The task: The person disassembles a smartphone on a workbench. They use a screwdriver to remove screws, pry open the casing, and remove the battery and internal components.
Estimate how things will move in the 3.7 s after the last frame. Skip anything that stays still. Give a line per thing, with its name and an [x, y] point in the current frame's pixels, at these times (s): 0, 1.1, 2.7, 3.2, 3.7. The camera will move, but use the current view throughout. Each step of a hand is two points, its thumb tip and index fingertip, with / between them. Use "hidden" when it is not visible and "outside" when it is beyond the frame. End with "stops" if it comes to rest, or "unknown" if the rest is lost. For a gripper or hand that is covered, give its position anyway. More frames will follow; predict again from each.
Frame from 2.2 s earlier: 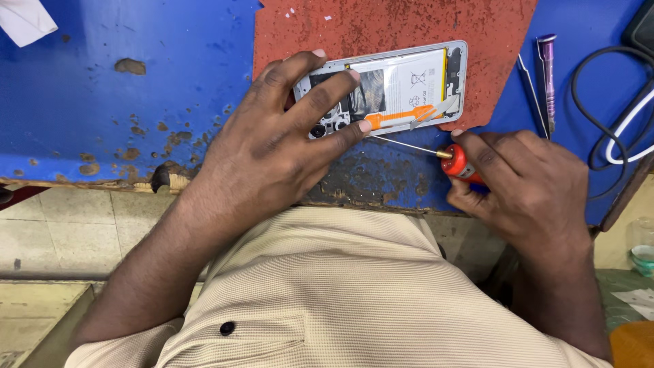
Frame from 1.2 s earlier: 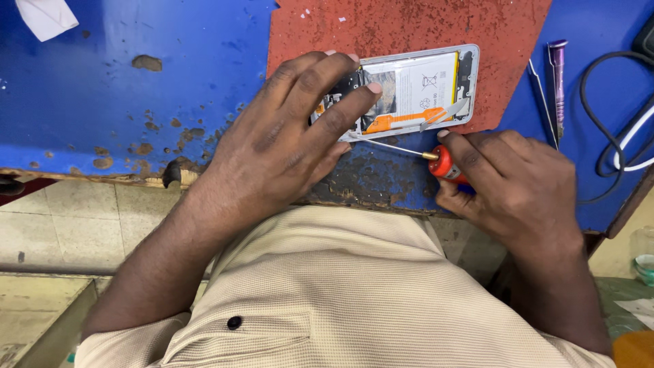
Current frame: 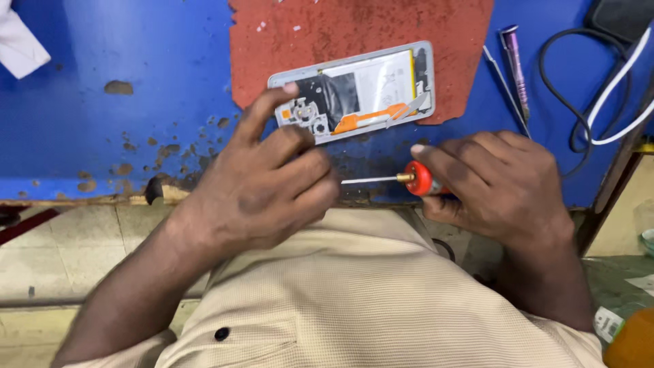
smartphone with exposed battery: [353, 94] [354, 79] outside outside outside
red electric rotary tool with metal rod: [429, 180] [652, 70] stops
left hand: [320, 193]/[314, 186] [315, 140]/[296, 46] unknown
right hand: [419, 185]/[423, 149] [403, 114]/[400, 106] outside outside outside

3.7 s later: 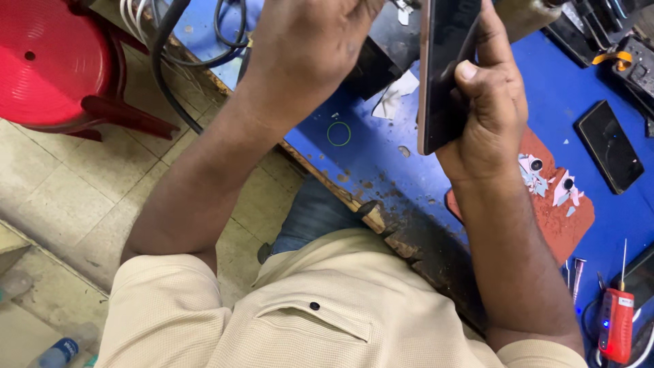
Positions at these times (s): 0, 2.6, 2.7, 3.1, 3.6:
smartphone with exposed battery: [450, 61] [468, 66] [489, 75] [524, 155] [504, 230]
hot air gun with black hose: [163, 41] hidden hidden [247, 55] hidden
right hand: [466, 71]/outside [462, 82]/[528, 24] [481, 91]/[552, 35] [497, 183]/[585, 151] [482, 247]/[545, 234]

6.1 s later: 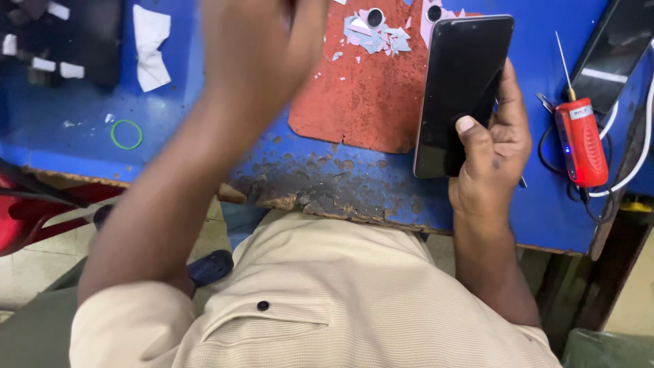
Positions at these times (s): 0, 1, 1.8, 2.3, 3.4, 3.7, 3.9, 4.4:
smartphone with exposed battery: [462, 97] [392, 88] [373, 93] [374, 96] [376, 90] stops
right hand: [461, 124]/[497, 65] [410, 137]/[469, 77] [425, 153]/[466, 107] [426, 153]/[455, 128] [423, 133]/[455, 123] [420, 132]/[452, 115] [413, 127]/[445, 113] [404, 114]/[436, 100]

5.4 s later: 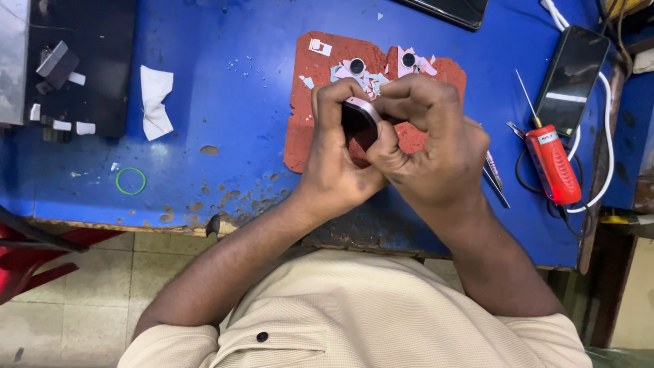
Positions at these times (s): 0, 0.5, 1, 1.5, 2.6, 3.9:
smartphone with exposed battery: [362, 123] [379, 129] [411, 127] [398, 126] [360, 125] [362, 125]
left hand: [392, 148]/[355, 97] [403, 152]/[383, 94] [394, 144]/[433, 97] [407, 147]/[440, 89] [341, 92]/[312, 80] [388, 134]/[344, 104]
right hand: [369, 117]/[397, 95] [406, 114]/[435, 86] [448, 134]/[472, 96] [436, 105]/[474, 88] [427, 168]/[466, 170] [377, 119]/[418, 102]

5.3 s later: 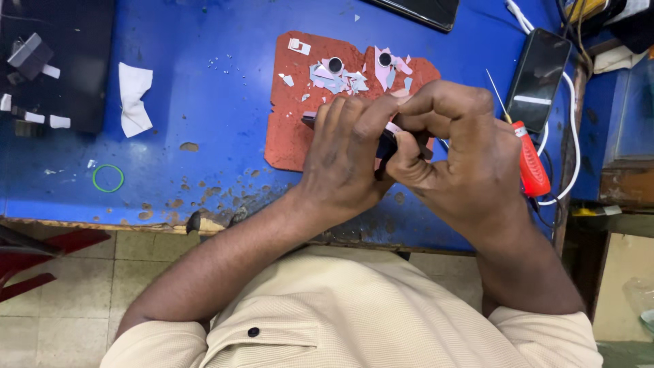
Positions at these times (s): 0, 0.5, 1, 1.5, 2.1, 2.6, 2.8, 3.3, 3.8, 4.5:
smartphone with exposed battery: [368, 128] [361, 134] [394, 171] [368, 158] [367, 166] [371, 166] [371, 167] [368, 165] [355, 160] [350, 159]
left hand: [408, 152]/[393, 96] [406, 150]/[401, 105] [351, 202]/[380, 125] [336, 196]/[356, 128] [329, 202]/[353, 138] [324, 197]/[352, 136] [327, 200]/[351, 136] [315, 184]/[360, 144] [324, 189]/[350, 129] [326, 188]/[351, 129]
right hand: [390, 126]/[425, 99] [402, 129]/[436, 94] [435, 199]/[445, 196] [409, 184]/[415, 187] [407, 206]/[407, 201] [406, 215]/[407, 205] [406, 214]/[404, 205] [385, 195]/[373, 182] [370, 187]/[351, 184] [377, 187]/[361, 183]

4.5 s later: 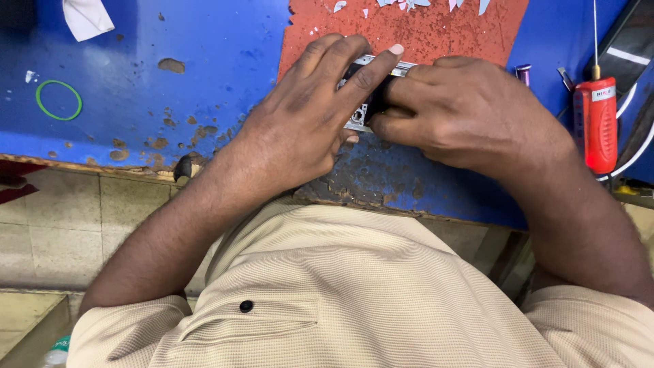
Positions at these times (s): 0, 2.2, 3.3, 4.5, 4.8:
smartphone with exposed battery: [380, 92] [415, 84] [386, 104] [321, 45] [321, 47]
left hand: [344, 124]/[391, 50] outside [354, 89]/[365, 127] [269, 97]/[344, 13] [267, 102]/[336, 9]
right hand: [409, 132]/[389, 124] [404, 129]/[480, 68] [425, 83]/[424, 84] [349, 124]/[371, 104] [346, 124]/[370, 110]

